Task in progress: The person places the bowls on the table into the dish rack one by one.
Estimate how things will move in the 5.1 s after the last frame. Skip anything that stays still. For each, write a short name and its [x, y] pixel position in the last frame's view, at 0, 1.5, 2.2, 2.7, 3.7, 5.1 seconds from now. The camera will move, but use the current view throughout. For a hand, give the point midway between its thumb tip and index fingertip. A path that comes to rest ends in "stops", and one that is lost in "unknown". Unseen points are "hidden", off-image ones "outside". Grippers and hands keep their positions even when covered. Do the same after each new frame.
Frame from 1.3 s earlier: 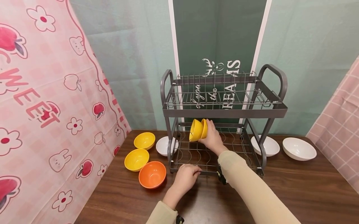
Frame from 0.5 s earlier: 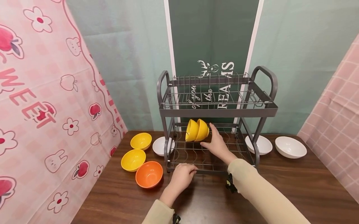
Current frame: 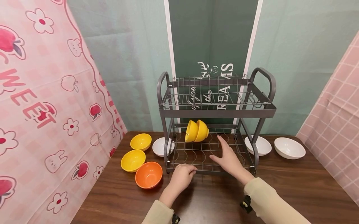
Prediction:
orange bowl: [149, 175] [149, 175] [149, 173] [149, 174] [149, 170] [184, 171]
left hand: [200, 173] [160, 182] [159, 190] [158, 192] [158, 188] [196, 191]
right hand: [219, 147] [226, 169] [227, 172] [227, 173] [227, 173] [203, 170]

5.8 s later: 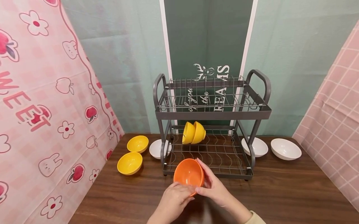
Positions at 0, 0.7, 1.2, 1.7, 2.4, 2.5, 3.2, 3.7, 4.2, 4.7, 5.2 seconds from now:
orange bowl: [189, 175] [191, 175] [190, 172] [192, 167] [189, 158] [189, 157] [185, 154] [184, 152] [181, 151] [178, 152] [177, 152]
left hand: [200, 198] [200, 198] [198, 194] [184, 177] [178, 174] stops
right hand: [200, 175] [201, 175] [200, 172] [201, 166] [195, 157] [195, 156] [188, 154] [185, 151] [181, 152] [178, 152] [177, 153]

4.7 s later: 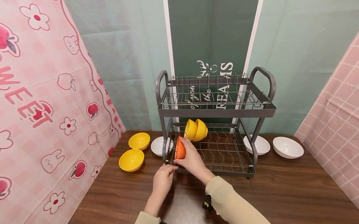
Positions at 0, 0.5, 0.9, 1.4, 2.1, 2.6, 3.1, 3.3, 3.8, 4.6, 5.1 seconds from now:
left hand: [179, 171] [179, 171] [179, 171] [179, 171] [179, 171] [180, 171] [180, 171] [180, 171] [171, 168] [145, 162] [142, 169]
right hand: [180, 150] [180, 151] [179, 151] [180, 151] [194, 150] [208, 159] [218, 165] [218, 167] stops

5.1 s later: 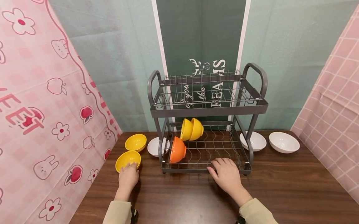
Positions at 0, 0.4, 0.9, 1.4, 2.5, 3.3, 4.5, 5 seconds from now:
yellow bowl: [128, 162] [128, 162] [129, 160] [132, 155] [147, 152] [163, 155] [186, 167] [187, 167]
left hand: [139, 170] [139, 173] [140, 169] [144, 164] [161, 163] [177, 168] [200, 185] [199, 185]
right hand: [214, 168] [214, 168] [214, 167] [214, 167] [214, 167] [207, 161] [197, 164] [196, 167]

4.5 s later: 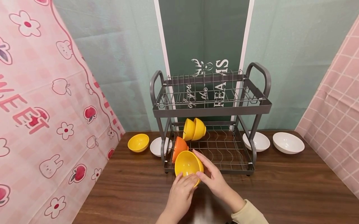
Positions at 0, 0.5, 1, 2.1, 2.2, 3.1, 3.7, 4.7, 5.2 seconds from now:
yellow bowl: [188, 167] [190, 167] [191, 165] [200, 152] [200, 152] [197, 153] [194, 150] [189, 150] [189, 150]
left hand: [202, 185] [202, 185] [202, 183] [185, 168] [184, 170] [183, 173] stops
right hand: [199, 165] [198, 167] [200, 166] [209, 152] [209, 151] [202, 151] [195, 150] [188, 149] [188, 149]

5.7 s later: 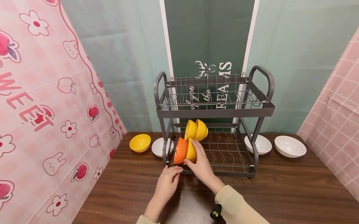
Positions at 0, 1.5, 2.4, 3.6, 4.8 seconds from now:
white bowl: [162, 147] [162, 147] [162, 147] [162, 148] [154, 153]
left hand: [185, 174] [183, 174] [162, 154] [164, 161] [154, 166]
right hand: [191, 152] [209, 168] stops

